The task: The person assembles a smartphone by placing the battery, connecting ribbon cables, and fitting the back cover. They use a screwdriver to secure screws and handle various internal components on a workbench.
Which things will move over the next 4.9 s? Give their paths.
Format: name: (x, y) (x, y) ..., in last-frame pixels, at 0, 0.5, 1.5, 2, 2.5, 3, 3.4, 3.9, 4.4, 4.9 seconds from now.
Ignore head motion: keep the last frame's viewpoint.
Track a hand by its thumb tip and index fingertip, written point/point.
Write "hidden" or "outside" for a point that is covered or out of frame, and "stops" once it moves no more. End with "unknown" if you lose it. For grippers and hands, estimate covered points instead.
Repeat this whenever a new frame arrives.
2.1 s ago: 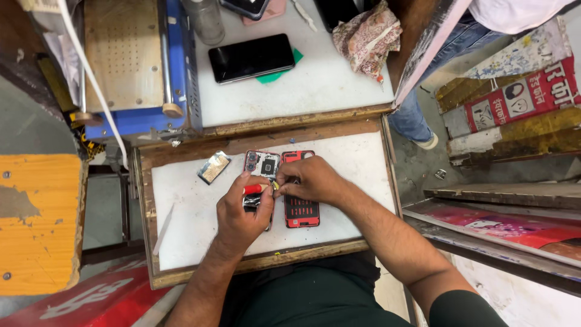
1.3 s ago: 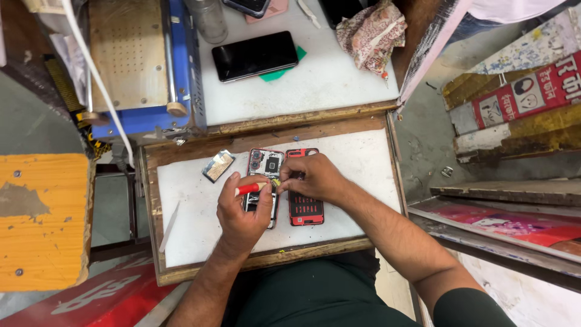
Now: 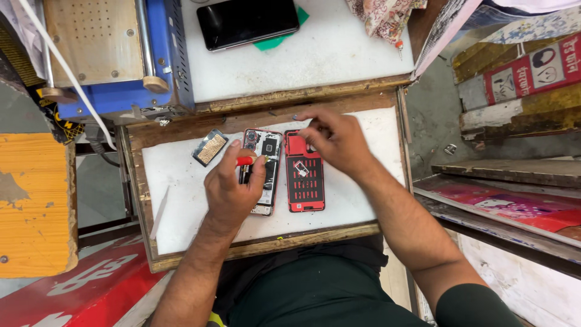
red-handled screwdriver: (248, 161) (258, 162) hidden hidden hidden hidden hidden hidden hidden (259, 143)
left hand: (263, 159)/(237, 145) (273, 162)/(253, 146) (283, 161)/(289, 137) (283, 164)/(289, 144) (286, 162)/(296, 143) (282, 159)/(293, 142) (287, 159)/(297, 140) (288, 156)/(295, 137) (290, 163)/(302, 145) (275, 146)/(253, 123)
right hand: (297, 137)/(298, 119) (303, 131)/(306, 130) (313, 133)/(313, 123) (330, 151)/(330, 144) (326, 186)/(324, 176) (319, 191)/(322, 183) (323, 189)/(327, 181) (331, 145)/(340, 149) (306, 132)/(304, 128) (291, 153)/(296, 145)

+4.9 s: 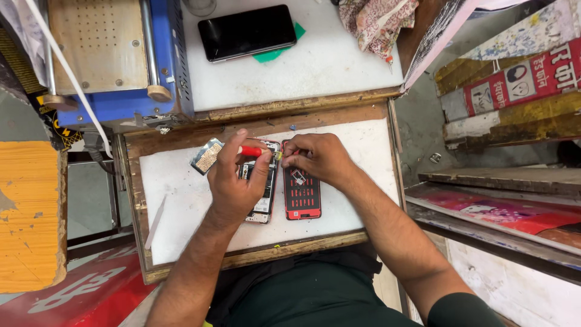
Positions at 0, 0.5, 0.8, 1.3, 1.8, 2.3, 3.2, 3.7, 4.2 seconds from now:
red-handled screwdriver: (255, 152) (258, 157) (264, 158) (259, 139) hidden hidden (271, 131) (268, 150) (265, 168)
left hand: (270, 155)/(249, 132) (274, 158)/(249, 141) (278, 159)/(257, 143) (270, 140)/(258, 116) (278, 147)/(280, 126) (276, 139)/(285, 114) (276, 136)/(282, 112) (275, 133)/(282, 111) (276, 173)/(260, 145)
right hand: (284, 163)/(289, 154) (283, 163)/(288, 155) (281, 162)/(286, 151) (304, 126)/(303, 113) (317, 122)/(308, 113) (305, 123)/(299, 124) (303, 124)/(298, 124) (296, 124)/(290, 122) (295, 124)/(291, 124)

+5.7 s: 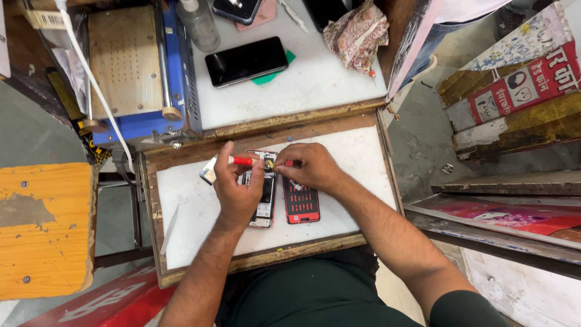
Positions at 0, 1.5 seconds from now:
red-handled screwdriver: (246, 162) (223, 151)
left hand: (260, 162)/(231, 142) (233, 151)/(206, 131)
right hand: (277, 171)/(276, 164) (289, 154)/(285, 145)

